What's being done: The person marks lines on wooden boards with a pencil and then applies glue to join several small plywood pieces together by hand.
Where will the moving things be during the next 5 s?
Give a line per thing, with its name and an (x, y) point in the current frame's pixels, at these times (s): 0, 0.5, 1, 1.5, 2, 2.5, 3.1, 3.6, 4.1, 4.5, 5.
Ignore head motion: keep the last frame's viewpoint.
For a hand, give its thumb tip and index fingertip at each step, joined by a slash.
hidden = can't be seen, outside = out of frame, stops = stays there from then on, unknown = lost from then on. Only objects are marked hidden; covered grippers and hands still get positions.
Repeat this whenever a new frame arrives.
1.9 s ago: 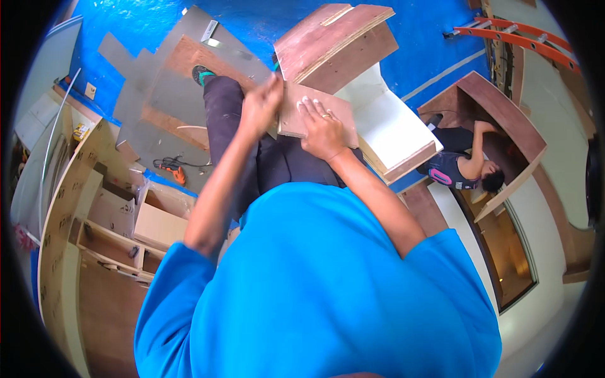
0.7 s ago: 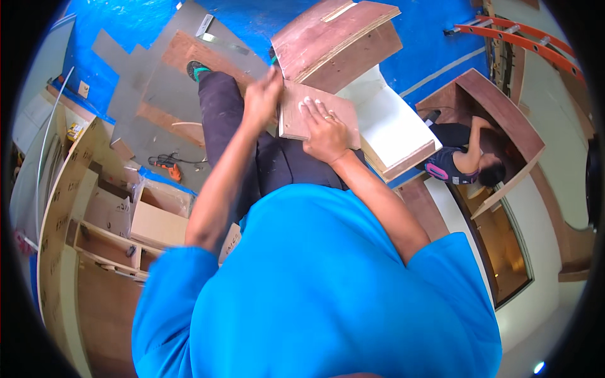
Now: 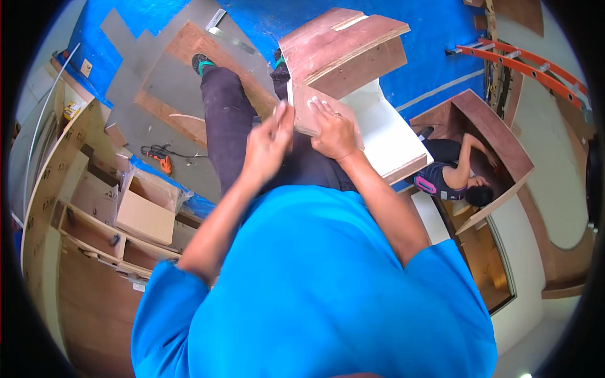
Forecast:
small wooden hand plane: (285, 126) (284, 138) (285, 137) (274, 126) (286, 110) (282, 136) (281, 90) (275, 76) (276, 79) (274, 76) (278, 84)
left hand: (290, 121)/(282, 106) (285, 136)/(283, 115) (288, 139)/(280, 120) (274, 133)/(268, 112) (287, 114)/(278, 97) (285, 139)/(276, 113) (286, 89)/(278, 73) (279, 69)/(272, 66) (280, 72)/(271, 65) (278, 70)/(273, 63) (280, 82)/(278, 75)

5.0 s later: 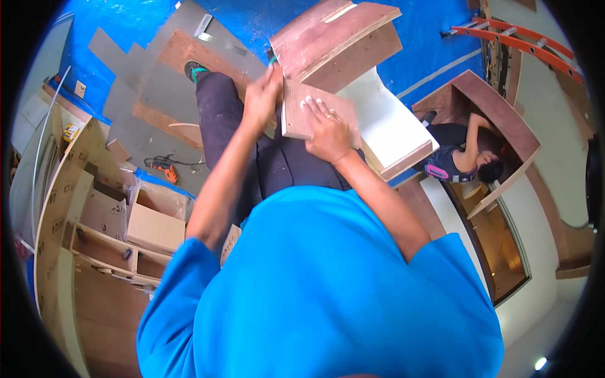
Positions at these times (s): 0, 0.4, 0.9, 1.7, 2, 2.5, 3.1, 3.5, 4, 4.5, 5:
small wooden hand plane: (277, 82) (275, 81) (275, 81) (275, 82) (280, 143) (277, 110) (283, 134) (281, 140) (283, 126) (282, 114) (274, 90)
left hand: (278, 81)/(277, 73) (277, 81)/(272, 70) (278, 80)/(272, 72) (278, 85)/(274, 78) (282, 145)/(273, 121) (280, 107)/(271, 89) (286, 128)/(279, 108) (286, 142)/(277, 121) (289, 118)/(280, 101) (290, 110)/(280, 97) (281, 82)/(270, 74)

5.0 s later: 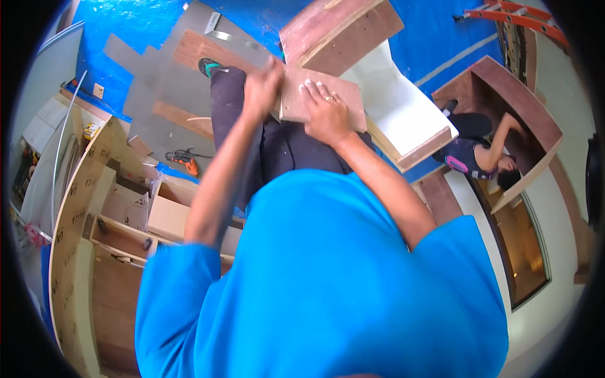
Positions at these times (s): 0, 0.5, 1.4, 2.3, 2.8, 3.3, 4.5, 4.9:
small wooden hand plane: (277, 77) (281, 80) (280, 76) (284, 73) (274, 74) (284, 81) (283, 82) (286, 102)
left hand: (281, 69)/(273, 63) (286, 76)/(276, 62) (280, 70)/(273, 58) (287, 63)/(279, 58) (275, 73)/(272, 64) (284, 79)/(282, 70) (284, 78)/(276, 63) (287, 99)/(280, 82)
right hand: (309, 113)/(304, 86) (315, 113)/(306, 85) (318, 115)/(308, 86) (325, 110)/(311, 82) (317, 112)/(305, 85) (321, 107)/(311, 78) (315, 114)/(306, 87) (316, 115)/(310, 88)

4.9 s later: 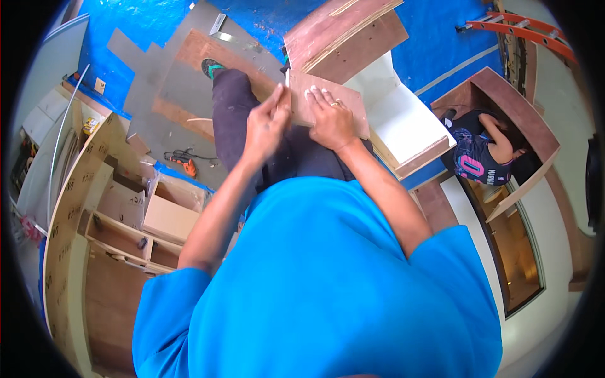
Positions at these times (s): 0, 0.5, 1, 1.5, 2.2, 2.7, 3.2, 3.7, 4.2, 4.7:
small wooden hand plane: (285, 109) (284, 101) (278, 85) (280, 77) (293, 115) (293, 124) (295, 115) (289, 102) (281, 80) (279, 69)
left hand: (286, 106)/(278, 88) (285, 94)/(280, 76) (279, 81)/(275, 70) (282, 71)/(279, 63) (292, 116)/(285, 95) (293, 123)/(285, 99) (295, 112)/(285, 93) (291, 100)/(285, 83) (281, 71)/(282, 68) (279, 63)/(278, 62)
right hand: (315, 121)/(309, 94) (314, 120)/(308, 91) (316, 123)/(307, 94) (321, 123)/(309, 93) (326, 117)/(316, 87) (326, 117)/(316, 87) (327, 121)/(316, 92) (325, 118)/(314, 88) stops

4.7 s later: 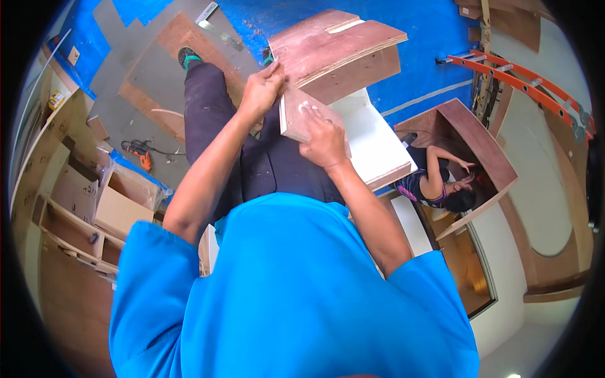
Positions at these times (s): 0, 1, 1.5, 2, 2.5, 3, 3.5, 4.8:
small wooden hand plane: (278, 77) (276, 83) (280, 98) (283, 118) (280, 130) stops
left hand: (282, 72)/(277, 69) (280, 79)/(274, 70) (281, 96)/(279, 83) (286, 120)/(279, 96) (283, 131)/(280, 108) stops

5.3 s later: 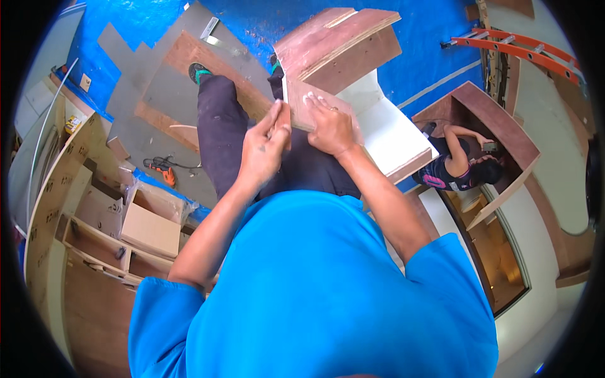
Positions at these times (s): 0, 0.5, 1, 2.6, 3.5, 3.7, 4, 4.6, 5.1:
small rectangular plywood board: (320, 110) (322, 111) (321, 112) (310, 110) (355, 91) (359, 105) (336, 113) (324, 100) (314, 94)
small wooden hand plane: (283, 123) (284, 122) (283, 107) (246, 72) (192, 85) (197, 98) (195, 117) (187, 106) (205, 107)
left hand: (285, 117)/(277, 97) (288, 121)/(282, 102) (286, 103)/(280, 93) (254, 66)/(251, 63) (188, 89)/(190, 72) (218, 107)/(138, 77) (225, 121)/(155, 95) (161, 110)/(189, 97) (175, 108)/(211, 94)
right hand: (314, 129)/(306, 100) (316, 128)/(308, 101) (312, 129)/(305, 100) (302, 128)/(293, 104) (392, 62)/(354, 33) (396, 74)/(348, 41) (367, 65)/(315, 51) (351, 33)/(289, 54) (316, 39)/(279, 57)

